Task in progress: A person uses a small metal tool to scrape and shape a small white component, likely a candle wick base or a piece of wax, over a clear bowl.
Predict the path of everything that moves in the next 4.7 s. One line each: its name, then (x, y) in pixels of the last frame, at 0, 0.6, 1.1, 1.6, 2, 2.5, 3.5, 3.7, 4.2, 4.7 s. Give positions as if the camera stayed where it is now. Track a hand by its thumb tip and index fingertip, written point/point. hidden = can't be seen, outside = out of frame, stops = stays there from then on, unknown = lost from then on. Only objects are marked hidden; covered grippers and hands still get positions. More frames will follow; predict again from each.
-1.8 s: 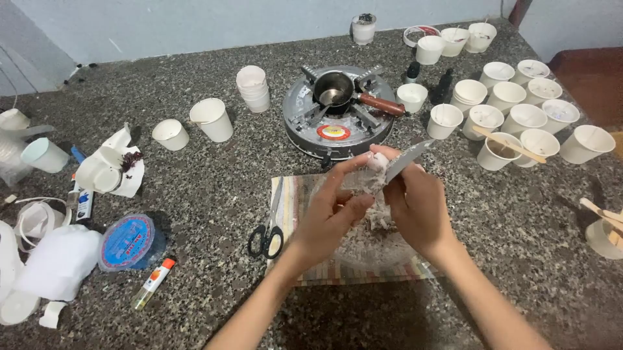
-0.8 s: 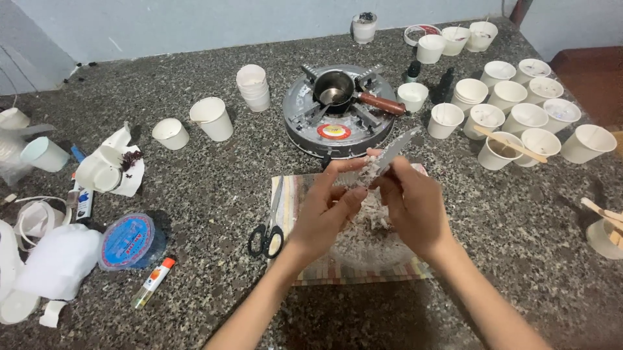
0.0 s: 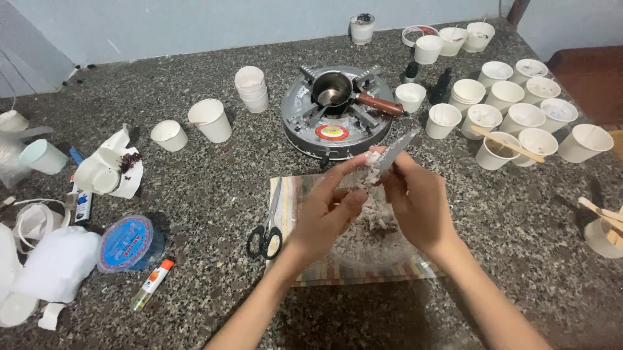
small metal knife: (391, 155) (391, 154) (380, 150) (391, 155) (391, 156) (391, 156) (393, 157) (391, 155) (384, 153) (392, 159)
right hand: (386, 171)/(375, 166) (384, 169)/(378, 179) (375, 171)/(369, 181) (390, 170)/(380, 177) (387, 171)/(379, 175) (387, 173)/(381, 182) (384, 169)/(375, 162) (387, 173)/(378, 176) (377, 176)/(375, 178) (388, 169)/(383, 170)

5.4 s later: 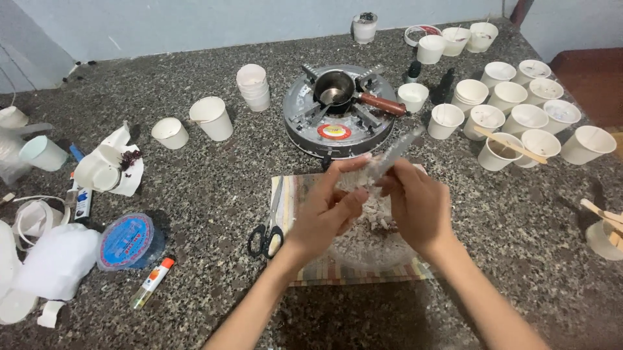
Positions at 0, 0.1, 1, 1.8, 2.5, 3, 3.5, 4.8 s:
right hand: (382, 174)/(381, 172) (387, 168)/(388, 172) (374, 181)/(381, 182) (390, 171)/(379, 177) (387, 166)/(372, 163) (375, 175)/(372, 184) (390, 169)/(377, 170) (378, 177)/(374, 182)

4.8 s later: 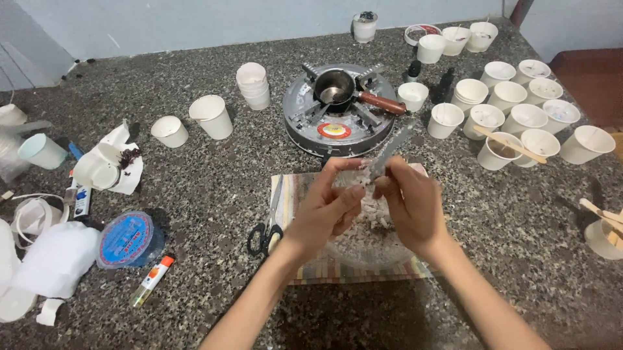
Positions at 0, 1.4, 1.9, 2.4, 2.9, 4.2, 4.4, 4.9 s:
small metal knife: (387, 152) (392, 155) (395, 157) (388, 153) (397, 161) (385, 151) (394, 158) (393, 158)
right hand: (377, 176)/(373, 181) (389, 172)/(380, 171) (388, 171)/(377, 159) (378, 174)/(377, 178) (391, 171)/(378, 165) (383, 178)/(375, 178) (388, 172)/(382, 173) (387, 175)/(380, 173)

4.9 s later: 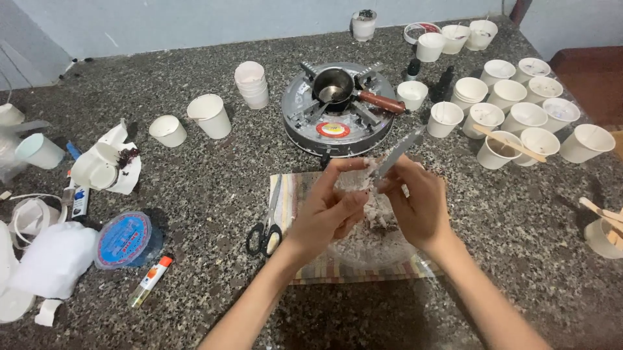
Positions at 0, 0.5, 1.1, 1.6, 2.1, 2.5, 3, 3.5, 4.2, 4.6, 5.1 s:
right hand: (386, 174)/(379, 171) (378, 177)/(379, 177) (381, 179)/(375, 176) (382, 171)/(371, 168) (379, 172)/(372, 177) (381, 172)/(371, 169) (384, 169)/(370, 160) (376, 178)/(373, 179) (379, 177)/(367, 168) (381, 175)/(371, 171) (381, 177)/(369, 160)

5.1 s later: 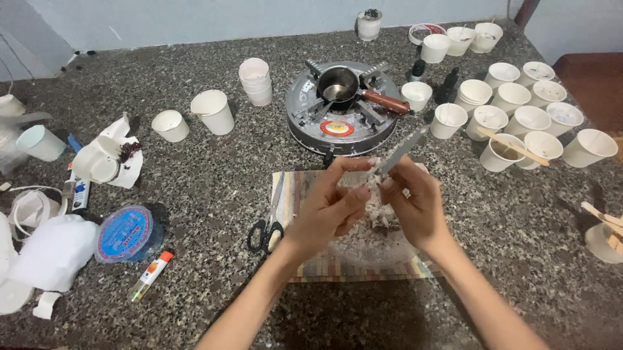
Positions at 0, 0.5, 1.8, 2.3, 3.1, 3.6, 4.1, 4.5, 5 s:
left hand: (367, 188)/(375, 170) (371, 193)/(382, 166) (370, 193)/(379, 166) (370, 193)/(377, 166) (366, 186)/(376, 165) (367, 186)/(381, 159) (371, 191)/(384, 157) (372, 193)/(386, 163) (369, 187)/(382, 158)
right hand: (385, 176)/(373, 159) (391, 169)/(380, 170) (393, 174)/(378, 175) (389, 171)/(377, 178) (391, 172)/(377, 179) (402, 165)/(388, 133) (398, 162)/(376, 163) (400, 170)/(385, 175) (394, 168)/(385, 182)

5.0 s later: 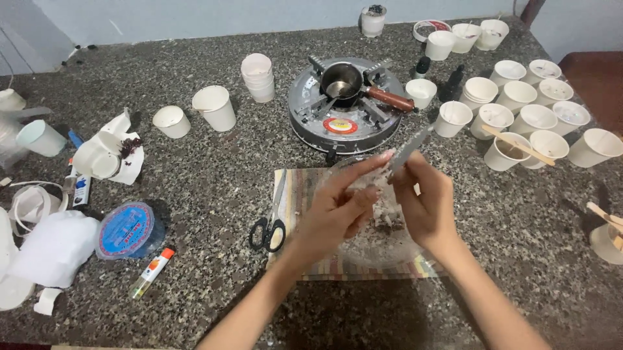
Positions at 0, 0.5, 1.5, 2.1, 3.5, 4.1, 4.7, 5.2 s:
small metal knife: (406, 153) (409, 157) (409, 157) (411, 159) (408, 159) (393, 148) (405, 158) (401, 151)
small white wax piece: (386, 170) (388, 171) (387, 171) (387, 174) (385, 170) (371, 175) (384, 170) (378, 170)
left hand: (373, 186)/(387, 157) (377, 190)/(391, 159) (377, 188)/(389, 158) (377, 192)/(389, 166) (378, 192)/(388, 161) (367, 182)/(370, 172) (375, 187)/(384, 156) (373, 185)/(381, 162)
right hand: (398, 167)/(389, 181) (403, 166)/(389, 177) (403, 171)/(400, 181) (409, 167)/(402, 184) (407, 163)/(404, 179) (386, 172)/(386, 184) (402, 164)/(401, 178) (396, 171)/(396, 187)

